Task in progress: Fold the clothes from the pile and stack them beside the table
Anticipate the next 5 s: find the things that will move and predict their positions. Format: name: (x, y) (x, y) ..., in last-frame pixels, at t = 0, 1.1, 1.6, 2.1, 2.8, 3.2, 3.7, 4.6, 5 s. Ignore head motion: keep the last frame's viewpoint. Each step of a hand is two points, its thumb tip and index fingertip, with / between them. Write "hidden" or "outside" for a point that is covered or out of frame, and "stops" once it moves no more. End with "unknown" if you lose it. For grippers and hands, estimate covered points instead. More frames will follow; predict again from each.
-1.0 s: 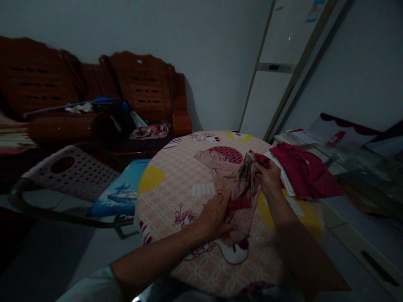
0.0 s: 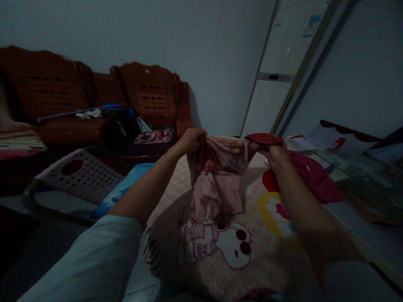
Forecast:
pink and red floral shirt: (222, 168) (219, 165) (220, 166) (219, 164) (223, 166) (228, 175) (227, 189) (220, 190) (222, 190)
left hand: (203, 139)/(208, 139) (183, 179)/(190, 174) (179, 172)/(181, 170) (178, 167)/(178, 166) (186, 174)/(190, 175) (188, 191)/(184, 195) (183, 231)/(180, 232) (183, 162)/(185, 158) (179, 162)/(180, 159)
right hand: (265, 135)/(270, 134) (255, 179)/(255, 176) (265, 179)/(265, 177) (265, 180)/(265, 177) (278, 176)/(279, 172) (286, 193)/(286, 188) (306, 209)/(307, 215) (235, 200)/(231, 189) (236, 202)/(232, 192)

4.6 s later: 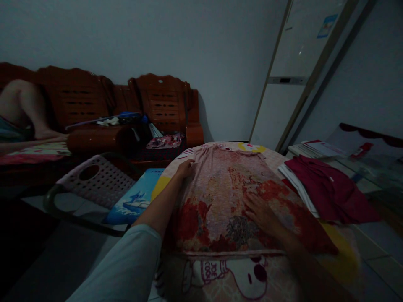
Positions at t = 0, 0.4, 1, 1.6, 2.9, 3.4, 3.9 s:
left hand: (192, 167)/(194, 163) (188, 167)/(189, 163) (182, 187)/(180, 180) (190, 193)/(191, 180) (263, 242)/(275, 232) (263, 249)/(279, 245) (264, 251)/(280, 244)
right hand: (247, 210)/(242, 197) (248, 212)/(243, 200) (249, 211)/(243, 201) (245, 213)/(241, 200) (267, 164)/(265, 167) (272, 161)/(272, 162) (259, 180)/(259, 173)

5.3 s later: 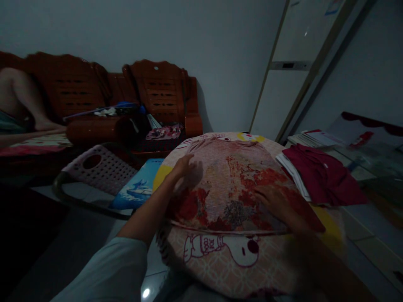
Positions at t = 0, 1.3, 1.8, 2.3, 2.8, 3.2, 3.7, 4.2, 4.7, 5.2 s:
pink and red floral shirt: (229, 185) (235, 184) (246, 183) (251, 186) (252, 186) (251, 185) stops
left hand: (196, 165)/(196, 157) (191, 153)/(189, 149) (208, 143)/(209, 139) (219, 150)/(224, 146) (228, 153)/(230, 151) (214, 153)/(215, 150) (217, 193)/(205, 196) (244, 191)/(245, 180) (248, 197)/(249, 183) (248, 195)/(249, 181)
right hand: (257, 194)/(252, 193) (187, 216)/(182, 213) (223, 213)/(221, 209) (239, 220)/(245, 224) (244, 226)/(250, 232) (246, 229)/(251, 235) (240, 214)/(238, 209) (245, 203)/(242, 204) (311, 206)/(311, 210) (284, 195)/(281, 197)

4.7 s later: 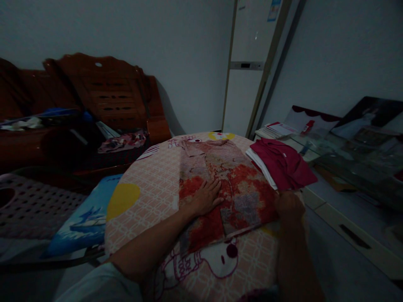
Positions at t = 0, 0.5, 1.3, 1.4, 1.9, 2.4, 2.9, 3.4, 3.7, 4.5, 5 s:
pink and red floral shirt: (223, 188) (221, 187) (212, 186) (212, 187) (215, 190) (218, 189) (217, 191) (215, 190) stops
left hand: (224, 200)/(223, 184) (223, 198)/(223, 183) (220, 194)/(226, 193) (221, 195)/(226, 195) (214, 187)/(220, 185) (218, 159)/(223, 156) (209, 158)/(212, 156) (209, 160)/(210, 160) (216, 176)/(214, 177) (211, 191)/(209, 178) (180, 161)/(179, 162)
right hand: (278, 194)/(279, 198) (255, 190)/(253, 192) (235, 206)/(232, 208) (234, 207)/(232, 209) (231, 202)/(233, 207) stops

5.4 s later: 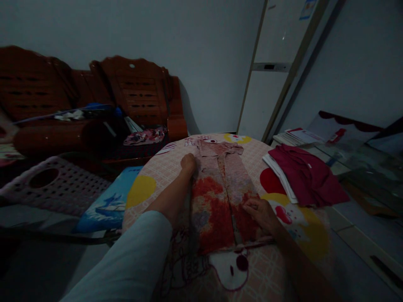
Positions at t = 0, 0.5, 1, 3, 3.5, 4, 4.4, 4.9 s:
pink and red floral shirt: (227, 191) (226, 191) (226, 194) (220, 170) (226, 198) (229, 214) stops
left hand: (197, 159)/(195, 161) (198, 177)/(191, 179) (202, 195)/(201, 191) (205, 201)/(214, 192) (205, 246)/(210, 256) (203, 164)/(204, 165) (203, 157)/(200, 159) (203, 159)/(202, 159)
right hand: (244, 207)/(246, 213) (245, 207)/(246, 213) (245, 207)/(245, 212) (247, 194)/(237, 190) (261, 234)/(261, 240) (255, 190)/(251, 193) (249, 163)/(247, 163) (245, 161)/(245, 162)

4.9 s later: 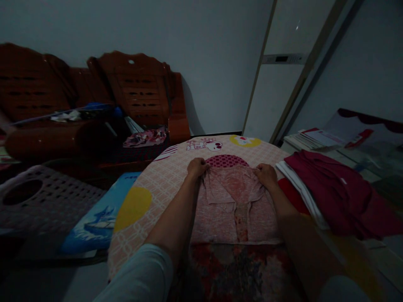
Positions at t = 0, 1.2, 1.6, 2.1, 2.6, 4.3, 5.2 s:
right hand: (256, 169)/(255, 169) (222, 187)/(218, 187) unknown

